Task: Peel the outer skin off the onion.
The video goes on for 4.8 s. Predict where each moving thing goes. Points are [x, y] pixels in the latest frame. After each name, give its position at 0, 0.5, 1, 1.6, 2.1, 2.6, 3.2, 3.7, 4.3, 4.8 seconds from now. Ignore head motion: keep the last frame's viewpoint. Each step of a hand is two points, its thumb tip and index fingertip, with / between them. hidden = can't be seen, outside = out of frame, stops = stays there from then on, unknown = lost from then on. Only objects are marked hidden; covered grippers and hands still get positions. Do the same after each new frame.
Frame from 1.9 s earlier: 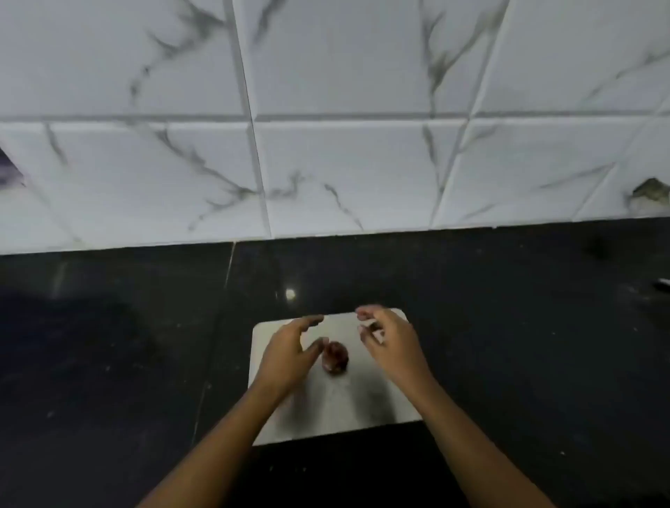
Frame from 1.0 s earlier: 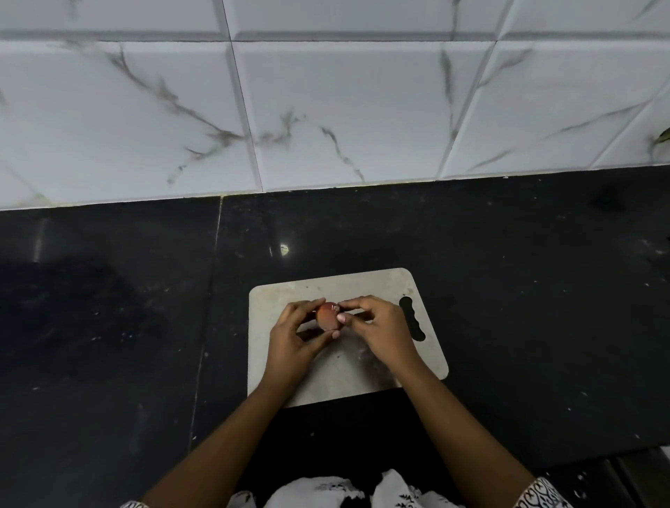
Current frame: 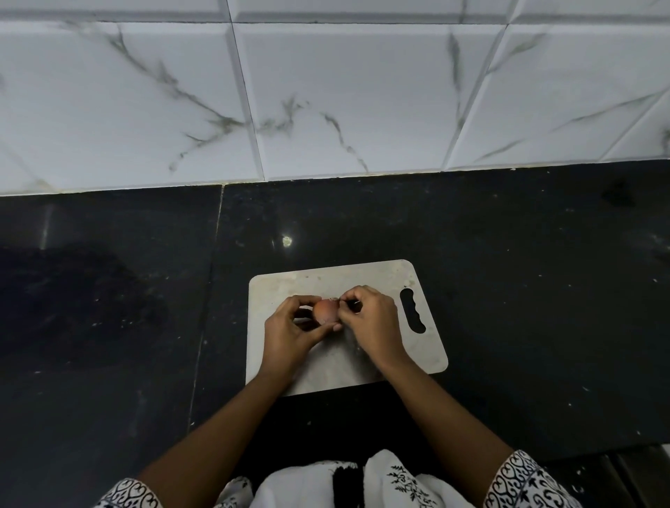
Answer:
small red onion: [326, 311] [324, 311] [325, 309] [317, 301] [317, 307] [326, 313] [323, 308] [308, 295] [330, 292] [333, 287]
left hand: [340, 327]/[323, 300] [337, 325]/[320, 299] [333, 325]/[321, 295] [318, 315]/[314, 290] [322, 311]/[324, 292] [330, 324]/[326, 299] [324, 330]/[323, 296] [307, 301]/[308, 285] [327, 299]/[323, 273] [322, 290]/[322, 276]
right hand: [342, 304]/[342, 300] [339, 300]/[337, 296] [344, 296]/[342, 296] [355, 295]/[344, 287] [336, 306]/[329, 296] [335, 303]/[324, 297] [334, 287]/[329, 278] [350, 305]/[352, 290] [325, 312]/[327, 275] [323, 301]/[333, 268]

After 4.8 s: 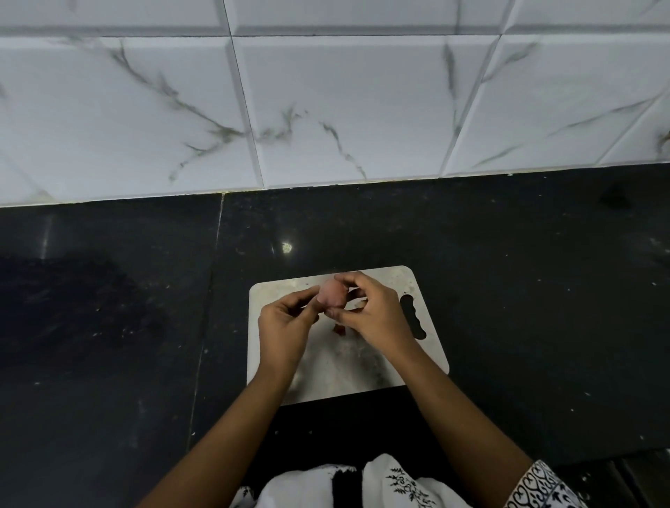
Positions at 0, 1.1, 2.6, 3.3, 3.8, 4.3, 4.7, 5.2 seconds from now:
small red onion: [333, 294] [347, 307] [338, 300] [332, 307] [325, 304] [337, 300] [346, 302] [356, 301]
left hand: [323, 297]/[322, 284] [318, 312]/[321, 301] [343, 311]/[334, 283] [322, 306]/[344, 294] [311, 301]/[332, 300] [326, 288]/[343, 294] [337, 289]/[347, 296] [349, 286]/[357, 296]
right hand: [323, 309]/[333, 275] [341, 329]/[347, 296] [357, 285]/[353, 282] [365, 284]/[356, 286] [365, 301]/[357, 299] [349, 294]/[344, 278] [355, 291]/[351, 283] [366, 295]/[373, 293]

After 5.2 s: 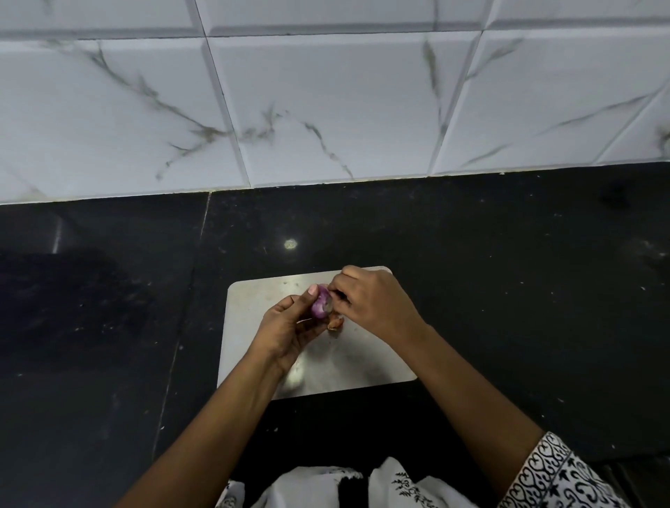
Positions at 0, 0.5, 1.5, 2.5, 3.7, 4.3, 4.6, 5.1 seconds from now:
small red onion: [321, 303] [318, 303] [310, 301] [307, 298] [307, 291] [305, 295] [301, 298] [297, 296]
left hand: [315, 287]/[324, 297] [314, 293]/[322, 300] [301, 294]/[311, 295] [302, 294]/[312, 291] [304, 290]/[309, 283] [297, 296]/[312, 288] [293, 300]/[308, 292] [290, 294]/[308, 284]
right hand: [332, 296]/[339, 294] [330, 294]/[336, 294] [334, 304]/[331, 300] [317, 290]/[316, 287] [322, 281]/[318, 279] [317, 286]/[320, 283] [321, 288]/[322, 289] [304, 293]/[311, 290]

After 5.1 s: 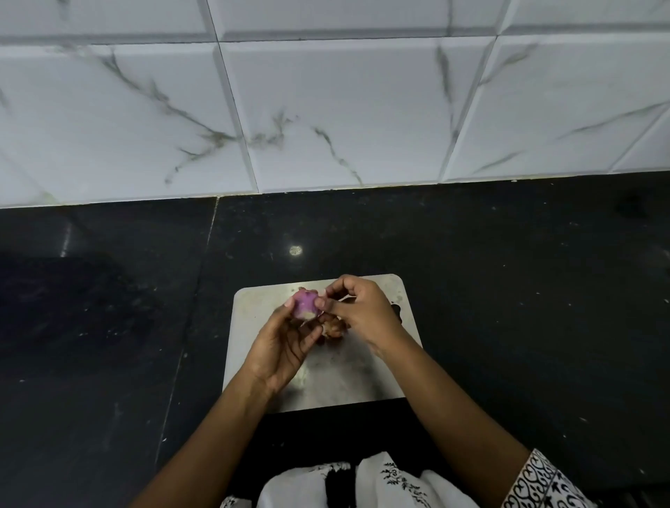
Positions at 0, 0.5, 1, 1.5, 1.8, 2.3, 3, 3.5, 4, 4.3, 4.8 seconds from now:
small red onion: [307, 305] [303, 300] [302, 302] [301, 304] [302, 305] [282, 308] [302, 307] [303, 304] [303, 307] [301, 309] [299, 326]
left hand: [300, 303]/[318, 292] [288, 294]/[313, 293] [286, 303]/[308, 293] [297, 303]/[307, 289] [294, 299]/[314, 294] [272, 306]/[302, 294] [294, 294]/[313, 285] [304, 306]/[309, 281] [307, 309]/[309, 284] [309, 315]/[305, 286] [304, 332]/[303, 303]
right hand: [314, 302]/[321, 298] [326, 286]/[329, 286] [307, 298]/[315, 283] [312, 295]/[315, 293] [329, 287]/[330, 286] [338, 296]/[333, 290] [308, 303]/[307, 291] [313, 310]/[322, 304] [315, 302]/[316, 293] [314, 302]/[313, 291] [312, 330]/[317, 320]

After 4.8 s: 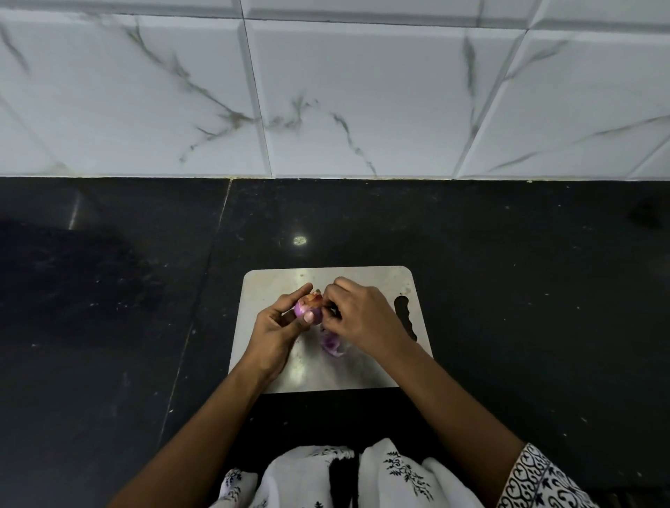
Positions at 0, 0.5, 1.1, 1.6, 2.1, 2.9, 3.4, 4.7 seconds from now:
small red onion: [309, 309] [309, 308] [303, 306] [300, 302] [287, 293] [296, 302] stops
left hand: [314, 316]/[314, 287] [314, 314]/[311, 290] [315, 317]/[311, 289] [300, 308]/[307, 289] [282, 298]/[299, 287] [292, 312]/[300, 288] [295, 313]/[302, 287] [287, 310]/[308, 294]
right hand: [321, 313]/[328, 305] [323, 301]/[324, 304] [317, 295]/[317, 293] [337, 283]/[333, 285] [340, 286]/[335, 286] [303, 292]/[307, 277] [304, 291]/[306, 280] [310, 290]/[310, 289]

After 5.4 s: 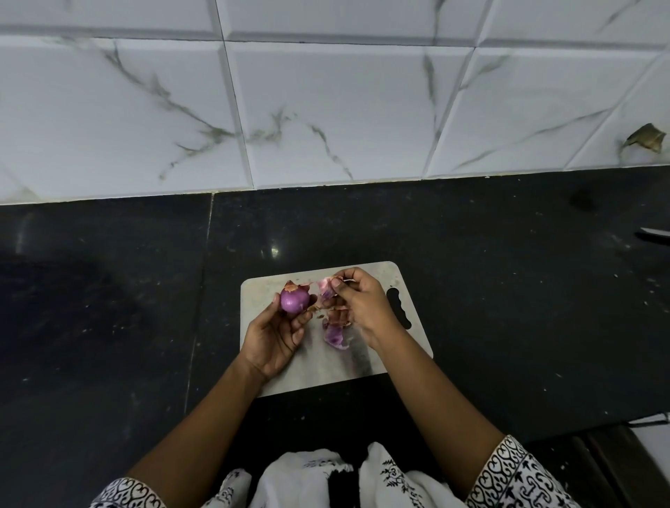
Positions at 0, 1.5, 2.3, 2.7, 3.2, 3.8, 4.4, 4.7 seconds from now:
small red onion: [294, 300] [297, 307] [307, 297] [308, 296] [309, 297] [311, 296] [312, 290] [307, 285]
left hand: [286, 300]/[311, 294] [289, 304]/[309, 299] [306, 283]/[302, 295] [308, 280]/[305, 296] [309, 290]/[315, 285] [309, 291]/[316, 282] [318, 297]/[312, 272] [317, 294]/[310, 270]
right hand: [332, 281]/[329, 278] [333, 308]/[333, 290] [320, 285]/[322, 279] [317, 286]/[319, 284] [330, 292]/[329, 295] [328, 287]/[325, 286] [331, 275]/[329, 275] [318, 289]/[315, 269]

